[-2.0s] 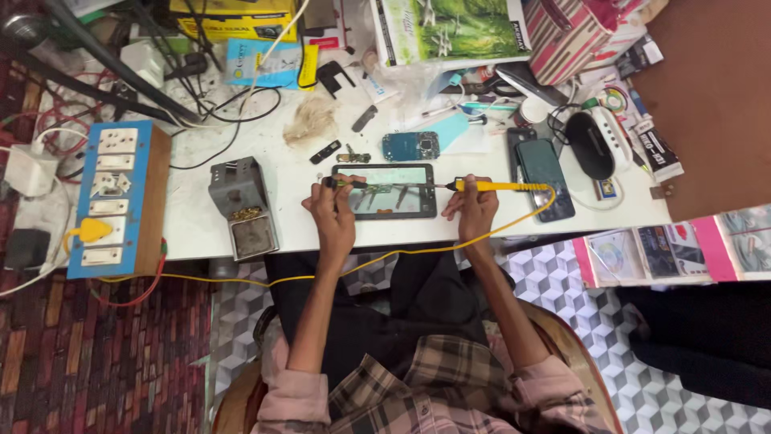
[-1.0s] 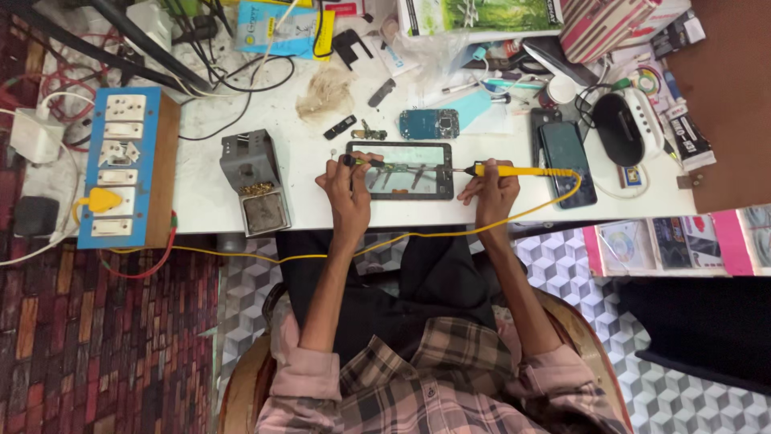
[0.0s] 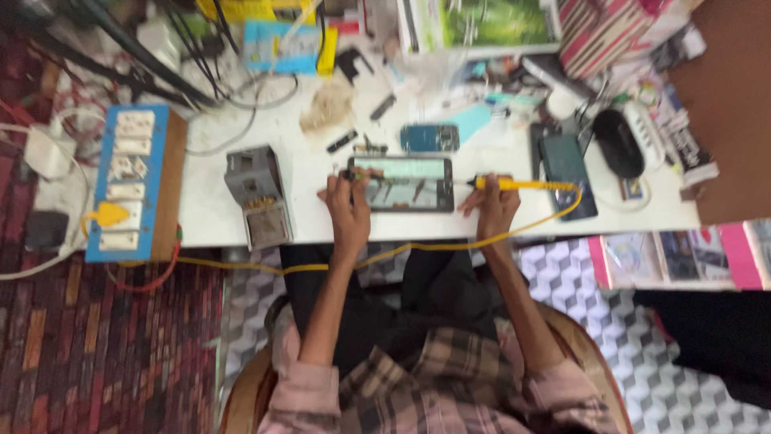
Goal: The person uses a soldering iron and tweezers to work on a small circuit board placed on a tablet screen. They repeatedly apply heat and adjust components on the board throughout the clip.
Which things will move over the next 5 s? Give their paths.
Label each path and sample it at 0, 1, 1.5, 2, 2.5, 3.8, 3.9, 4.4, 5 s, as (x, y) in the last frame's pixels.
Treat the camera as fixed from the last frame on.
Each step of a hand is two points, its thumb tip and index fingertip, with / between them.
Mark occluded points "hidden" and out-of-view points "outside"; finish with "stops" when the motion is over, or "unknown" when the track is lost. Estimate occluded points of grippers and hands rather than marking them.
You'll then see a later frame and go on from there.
yellow soldering iron: (504, 184) (501, 182) (498, 184) (499, 183) (495, 186) (451, 167) (477, 172) (507, 185) (498, 185)
right hand: (493, 174)/(484, 183) (493, 173)/(482, 181) (490, 173)/(480, 180) (489, 173)/(479, 180) (484, 176)/(481, 185) (429, 164)/(443, 166) (456, 165)/(461, 172) (501, 173)/(496, 183) (491, 174)/(486, 183)

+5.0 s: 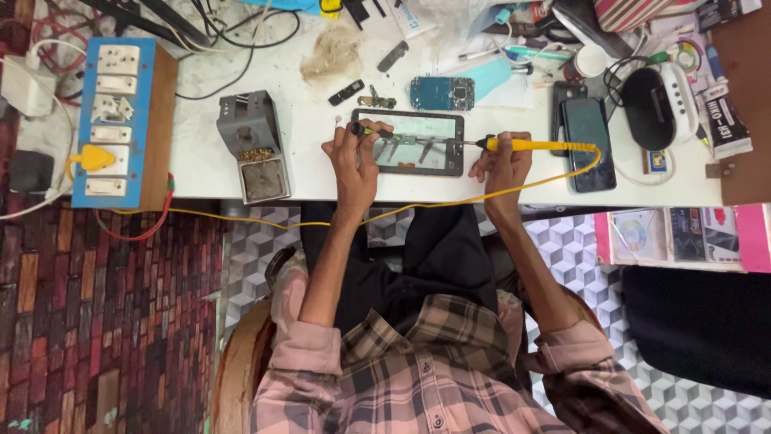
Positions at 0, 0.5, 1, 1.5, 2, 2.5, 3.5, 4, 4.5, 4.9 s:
yellow soldering iron: (514, 145) (517, 145) (517, 145) (518, 145) (518, 147) (514, 150) (468, 94) (490, 121) (512, 152) (511, 152)
right hand: (508, 133)/(502, 142) (511, 133)/(502, 141) (509, 133)/(502, 143) (510, 133)/(500, 145) (509, 134)/(501, 144) (500, 135)/(497, 145) (448, 95)/(462, 100) (466, 111)/(470, 123) (506, 141)/(499, 147) (501, 142)/(496, 150)

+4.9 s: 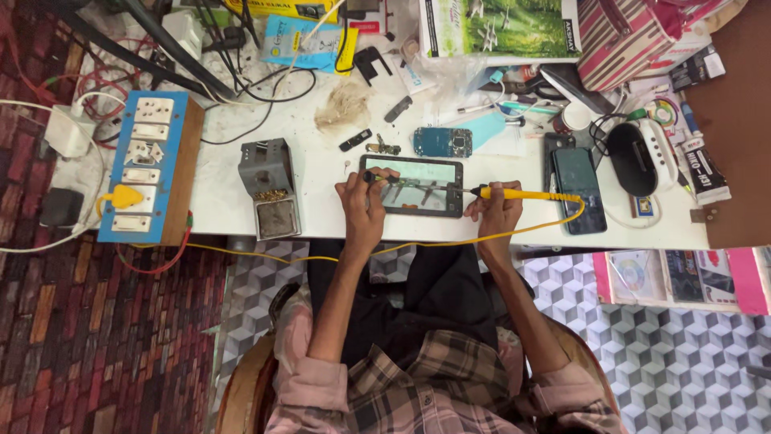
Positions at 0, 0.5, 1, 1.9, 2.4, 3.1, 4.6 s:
yellow soldering iron: (507, 193) (502, 199) (487, 182) (477, 166) (498, 167) (521, 188) (512, 186)
right hand: (498, 184)/(493, 191) (490, 184)/(489, 194) (468, 171)/(474, 182) (455, 156)/(463, 174) (475, 155)/(480, 169) (515, 178)/(507, 185) (498, 179)/(495, 183)

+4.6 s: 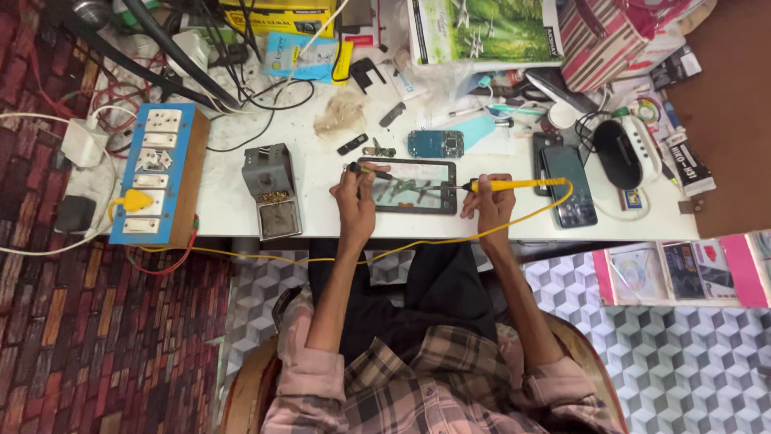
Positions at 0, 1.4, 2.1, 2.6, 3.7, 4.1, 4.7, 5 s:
black and green precision tool: (367, 171) (362, 163) (362, 174) (350, 174) (360, 165) stops
left hand: (371, 168)/(375, 167) (366, 164)/(366, 162) (365, 173)/(367, 169) (352, 171)/(354, 167) (362, 167)/(363, 161) (357, 167)/(358, 162) (357, 167)/(361, 163) (362, 170)/(367, 165)

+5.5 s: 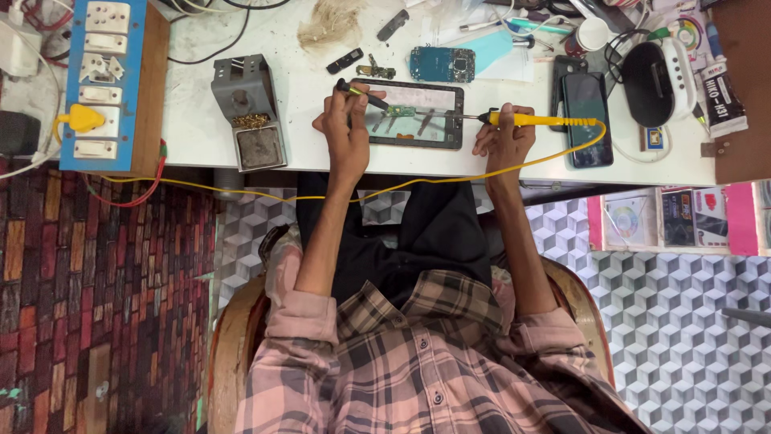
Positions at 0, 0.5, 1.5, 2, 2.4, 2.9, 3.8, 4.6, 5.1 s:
yellow soldering iron: (519, 119) (518, 120) (519, 125) (521, 122) (517, 120) (514, 121) (513, 119) (497, 93) (446, 90)
left hand: (363, 96)/(365, 90) (359, 94)/(363, 90) (371, 104)/(375, 97) (367, 101)/(374, 96) (369, 101)/(376, 92) (370, 101)/(375, 98) (369, 101)/(373, 96) (371, 99)/(380, 93) (372, 99)/(383, 93)
right hand: (510, 105)/(503, 114) (510, 106)/(502, 115) (514, 109)/(507, 119) (517, 108)/(513, 114) (514, 106)/(506, 113) (511, 106)/(504, 114) (509, 105)/(501, 114) (476, 82)/(485, 85) (423, 84)/(438, 81)

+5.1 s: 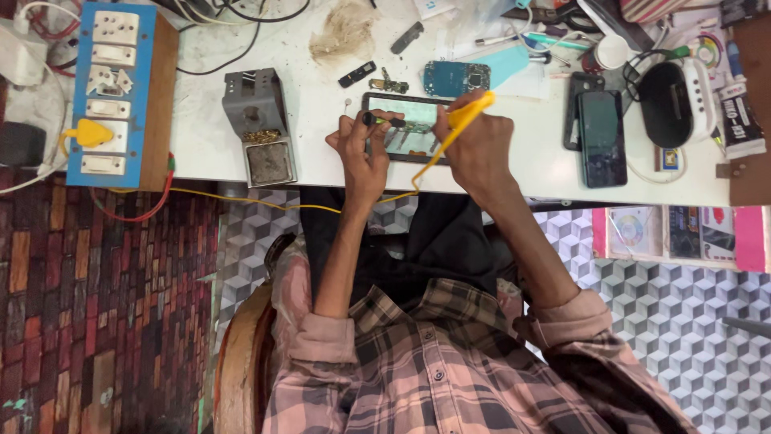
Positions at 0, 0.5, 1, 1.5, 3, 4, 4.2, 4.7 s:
yellow soldering iron: (460, 116) (453, 93) (538, 154) (538, 162) (536, 157) (543, 161) (524, 167) (551, 161)
left hand: (385, 123)/(396, 116) (381, 123)/(390, 114) (383, 121)/(385, 114) (380, 125)/(380, 116) (382, 123)/(382, 117) (379, 122)/(376, 112) (377, 122)/(376, 112) (383, 120)/(383, 113)
right hand: (437, 110)/(451, 107) (429, 93)/(448, 92) (519, 145)/(519, 130) (533, 151)/(518, 153) (542, 156)/(531, 137) (550, 157)/(534, 143) (506, 166)/(510, 149) (526, 144)/(529, 158)

